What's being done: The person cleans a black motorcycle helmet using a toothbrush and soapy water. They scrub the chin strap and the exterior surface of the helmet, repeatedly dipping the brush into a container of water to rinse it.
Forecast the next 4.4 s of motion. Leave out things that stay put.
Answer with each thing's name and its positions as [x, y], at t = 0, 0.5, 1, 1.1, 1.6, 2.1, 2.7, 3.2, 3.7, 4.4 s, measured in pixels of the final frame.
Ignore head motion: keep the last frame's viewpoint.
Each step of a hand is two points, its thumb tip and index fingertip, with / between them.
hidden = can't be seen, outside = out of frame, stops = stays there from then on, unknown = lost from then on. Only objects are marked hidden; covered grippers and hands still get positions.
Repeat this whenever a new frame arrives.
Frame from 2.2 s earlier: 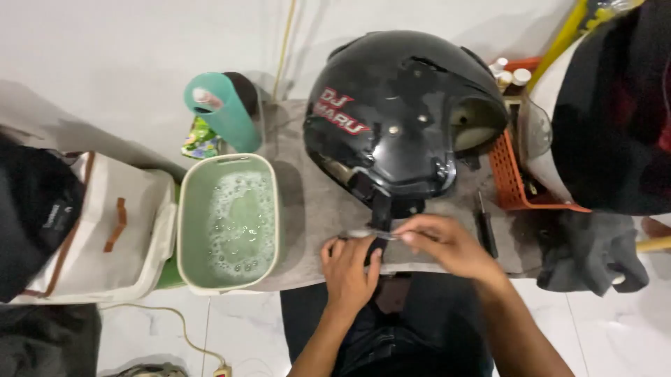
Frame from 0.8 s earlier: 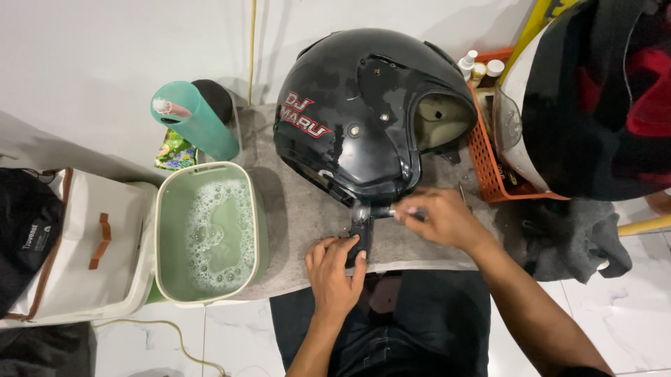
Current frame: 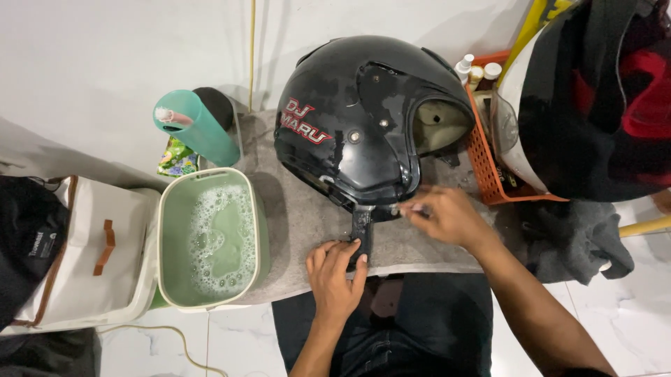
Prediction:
clear toothbrush: [390, 208] [392, 214] [388, 209] [409, 195] [415, 182] [413, 209] [387, 229] [385, 225] [384, 241] [397, 246]
left hand: [362, 256]/[360, 242] [365, 256]/[362, 245] [365, 256]/[360, 244] [365, 258]/[361, 245] [370, 268]/[360, 244] [369, 267]/[360, 246] [362, 278]/[359, 258] [359, 279]/[360, 260] [357, 280]/[360, 262] [356, 278]/[360, 267]
right hand: [403, 211]/[400, 211] [402, 219]/[395, 214] [400, 214]/[407, 216] [407, 200]/[408, 192] [402, 190]/[404, 185] [396, 213]/[409, 209] [395, 232]/[398, 238] [396, 230]/[400, 234] [392, 247]/[397, 250] [406, 250]/[412, 254]

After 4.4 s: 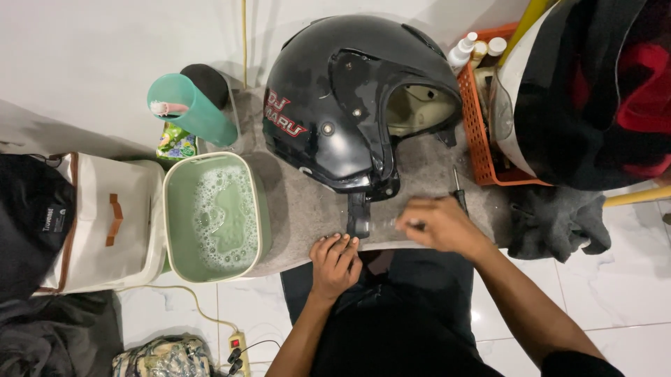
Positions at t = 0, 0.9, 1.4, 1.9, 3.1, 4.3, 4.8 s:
clear toothbrush: [392, 224] [384, 213] [383, 224] [382, 231] [381, 196] [383, 213] [380, 221]
left hand: [354, 251]/[358, 241] [354, 249]/[358, 242] [356, 250]/[359, 241] [356, 246]/[356, 243] [350, 231]/[353, 186] [352, 238]/[355, 186] [351, 238]/[353, 186]
right hand: [400, 228]/[406, 231] [393, 218]/[394, 221] [392, 225]/[395, 228] [394, 234]/[392, 236] [392, 199]/[397, 201] [392, 216]/[392, 219] [389, 222]/[394, 226]

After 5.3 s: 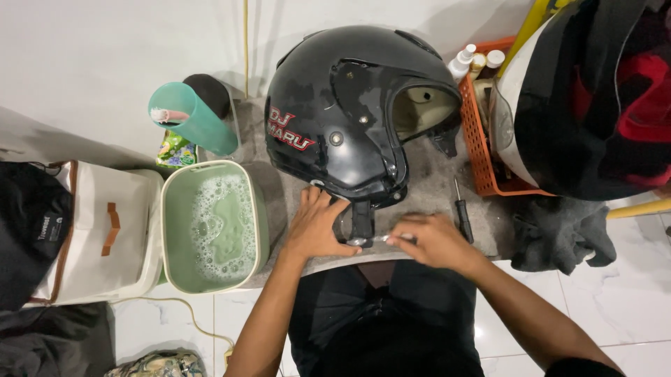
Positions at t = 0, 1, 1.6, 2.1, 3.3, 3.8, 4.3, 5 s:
clear toothbrush: [383, 239] [393, 228] [272, 255] [221, 223] [386, 229] [386, 216] [381, 220] [395, 226]
left hand: [355, 250]/[357, 198] [356, 250]/[358, 199] [353, 219]/[359, 195] [364, 228]/[361, 196] [358, 248]/[357, 193] stops
right hand: [389, 239]/[391, 241] [399, 233]/[400, 232] [281, 258]/[283, 249] [245, 219]/[256, 224] [396, 233]/[392, 235] [397, 224]/[394, 222] [394, 226]/[389, 225] [407, 231]/[403, 234]

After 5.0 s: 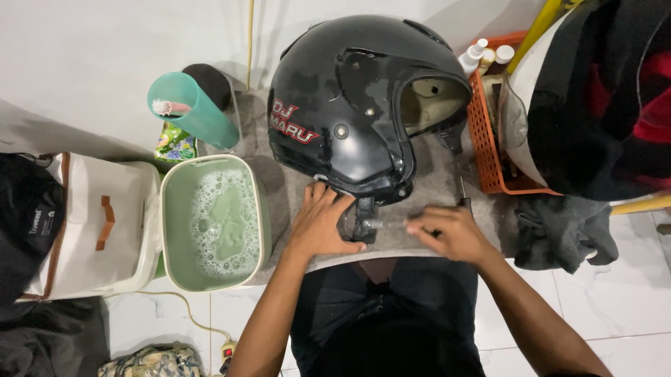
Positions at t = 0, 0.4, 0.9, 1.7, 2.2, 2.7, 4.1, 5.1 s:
clear toothbrush: [399, 225] [397, 228] [391, 225] [396, 225] [393, 220] [407, 194] [417, 181] [441, 172]
right hand: [412, 231]/[407, 233] [412, 236]/[405, 233] [405, 232]/[398, 230] [404, 228]/[399, 230] [402, 225]/[404, 227] [410, 202]/[411, 198] [405, 196]/[409, 183] [455, 188]/[450, 171]

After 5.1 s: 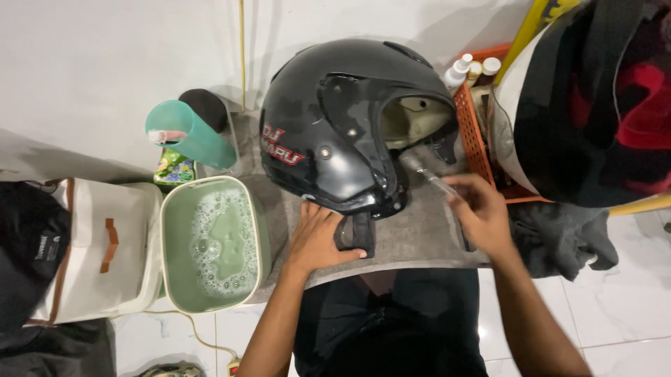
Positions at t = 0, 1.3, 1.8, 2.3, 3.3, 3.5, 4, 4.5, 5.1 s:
black open-face motorcycle helmet: [355, 125] [358, 120] [370, 125] [362, 140] [357, 127] [356, 127] [367, 138] [364, 122] [361, 134]
clear toothbrush: [435, 180] [427, 229] stops
dark gray cloth: [563, 240] [466, 262] [441, 245] [443, 244] [422, 229] [434, 239] [433, 243] [423, 244] [427, 258]
left hand: [358, 254]/[352, 197] [347, 225]/[352, 206] [348, 226]/[349, 216] [343, 227]/[348, 215] [350, 228]/[354, 200] [352, 229]/[356, 198] [347, 228]/[352, 195] [351, 230]/[354, 206] [356, 230]/[352, 203]
right hand: [450, 195]/[444, 179] [470, 231]/[492, 223] [352, 222]/[357, 194] [365, 245]/[356, 217] [438, 218]/[445, 194] [381, 222]/[380, 195] [372, 267]/[376, 258] [420, 243]/[411, 230] [387, 282]/[379, 279]

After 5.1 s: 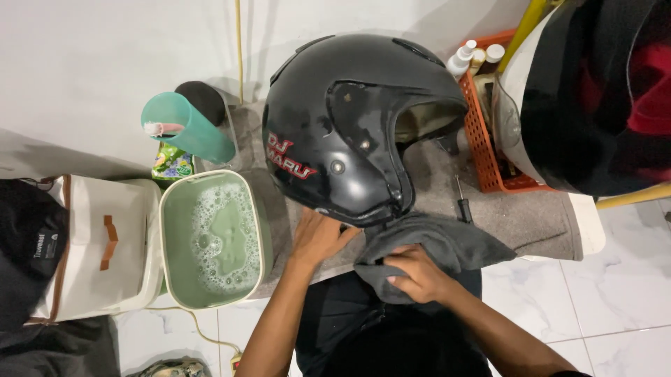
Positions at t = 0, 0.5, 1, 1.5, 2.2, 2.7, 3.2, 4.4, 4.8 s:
black open-face motorcycle helmet: [361, 126] [360, 125] [364, 130] [369, 129] [370, 134] [347, 121] [345, 111] [339, 111] [339, 111]
dark gray cloth: [430, 251] [434, 241] [437, 251] [448, 236] [436, 252] [528, 274] hidden [542, 228] [546, 230]
left hand: [357, 224]/[353, 197] [337, 229]/[350, 189] [355, 223]/[346, 191] [346, 225]/[349, 190] [359, 223]/[354, 207] [355, 231]/[355, 191] [381, 244]/[366, 200] [342, 219]/[359, 213] [334, 220]/[348, 207]
right hand: [389, 276]/[381, 273] [373, 258]/[371, 250] [391, 274]/[394, 273] [368, 222]/[362, 203] [393, 290]/[397, 283] [613, 298]/[621, 304] unknown

